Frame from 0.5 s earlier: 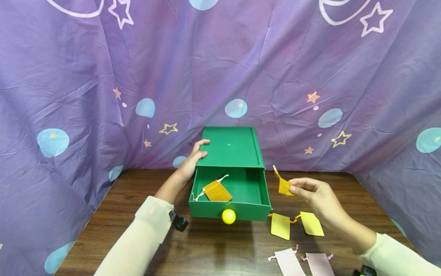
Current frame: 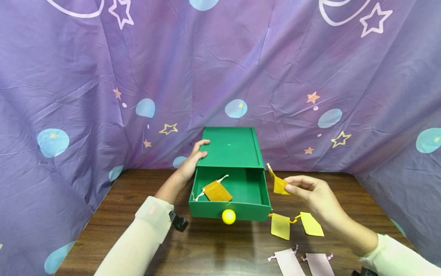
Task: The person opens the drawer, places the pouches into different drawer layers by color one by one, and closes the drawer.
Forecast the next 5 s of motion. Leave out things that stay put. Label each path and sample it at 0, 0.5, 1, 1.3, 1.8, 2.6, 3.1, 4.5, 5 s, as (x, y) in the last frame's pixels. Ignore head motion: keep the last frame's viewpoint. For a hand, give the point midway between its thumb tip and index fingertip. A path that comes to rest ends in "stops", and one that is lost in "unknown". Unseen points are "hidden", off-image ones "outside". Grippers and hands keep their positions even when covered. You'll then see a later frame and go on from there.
mustard drawstring pouch: (280, 186) (271, 184) (259, 182) (251, 182) (244, 182) (241, 194) stops
right hand: (287, 182) (280, 181) (270, 180) (264, 181) (258, 183) (252, 185) (253, 185) (248, 221) (243, 223)

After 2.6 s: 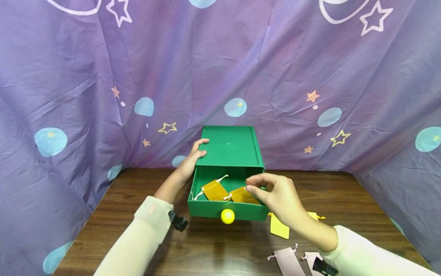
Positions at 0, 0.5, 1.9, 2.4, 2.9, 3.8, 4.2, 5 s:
right hand: (252, 184) (253, 184) (248, 220) (242, 222) (236, 220) (229, 215) (229, 215) (229, 210)

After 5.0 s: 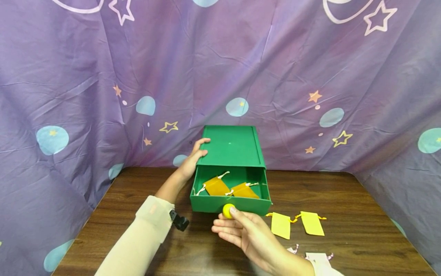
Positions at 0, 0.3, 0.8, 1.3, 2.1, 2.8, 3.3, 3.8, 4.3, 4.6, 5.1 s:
green drawer with yellow knob: (230, 195) (230, 194) (231, 192) (231, 191) (230, 188) (231, 183) (231, 180) (230, 178) (230, 176) stops
right hand: (230, 210) (230, 209) (231, 207) (231, 204) (232, 197) (231, 191) (232, 186) (232, 182) (232, 179) stops

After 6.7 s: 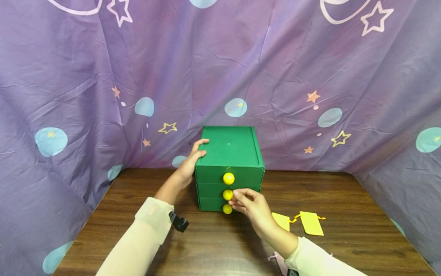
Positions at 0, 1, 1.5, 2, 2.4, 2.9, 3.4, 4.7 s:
green drawer with yellow knob: (229, 191) (229, 191) (228, 191) (229, 190) (229, 190) (228, 192) (228, 195) (228, 200)
right hand: (239, 192) (235, 193) (233, 192) (232, 191) (231, 191) (232, 194) (232, 197) (232, 206)

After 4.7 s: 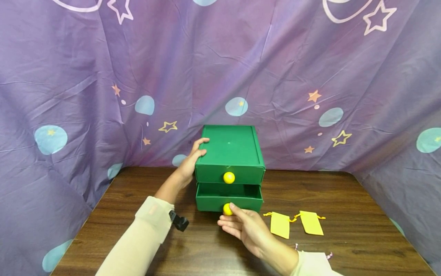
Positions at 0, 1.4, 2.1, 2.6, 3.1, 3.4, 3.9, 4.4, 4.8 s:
green drawer with yellow knob: (229, 199) (229, 207) (229, 211) (229, 214) stops
right hand: (233, 205) (233, 218) (232, 225) (232, 229) (231, 231) (233, 231) (239, 234) (245, 235) (251, 236)

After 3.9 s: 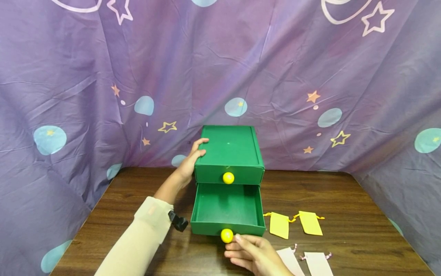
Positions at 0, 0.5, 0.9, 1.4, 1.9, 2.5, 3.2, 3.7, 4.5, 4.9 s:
right hand: (238, 234) (245, 235) (250, 236) (258, 238) (266, 238) (278, 231) (282, 224) stops

